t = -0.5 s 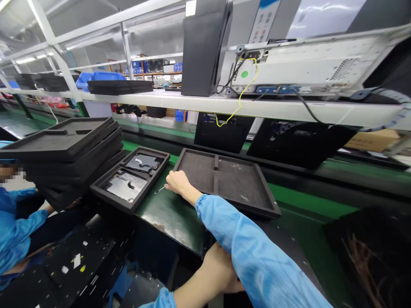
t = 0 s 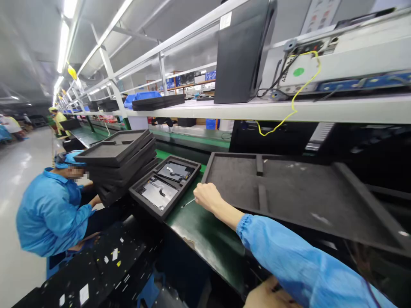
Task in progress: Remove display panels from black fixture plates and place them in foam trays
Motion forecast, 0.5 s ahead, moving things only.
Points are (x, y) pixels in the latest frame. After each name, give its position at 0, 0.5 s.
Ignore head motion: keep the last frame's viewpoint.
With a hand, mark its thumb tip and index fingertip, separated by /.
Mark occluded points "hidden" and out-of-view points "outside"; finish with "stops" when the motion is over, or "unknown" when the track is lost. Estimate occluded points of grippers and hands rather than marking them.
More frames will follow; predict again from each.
small white swab: (188, 203) (196, 198)
right hand: (194, 199)/(200, 195) (201, 196)/(209, 192)

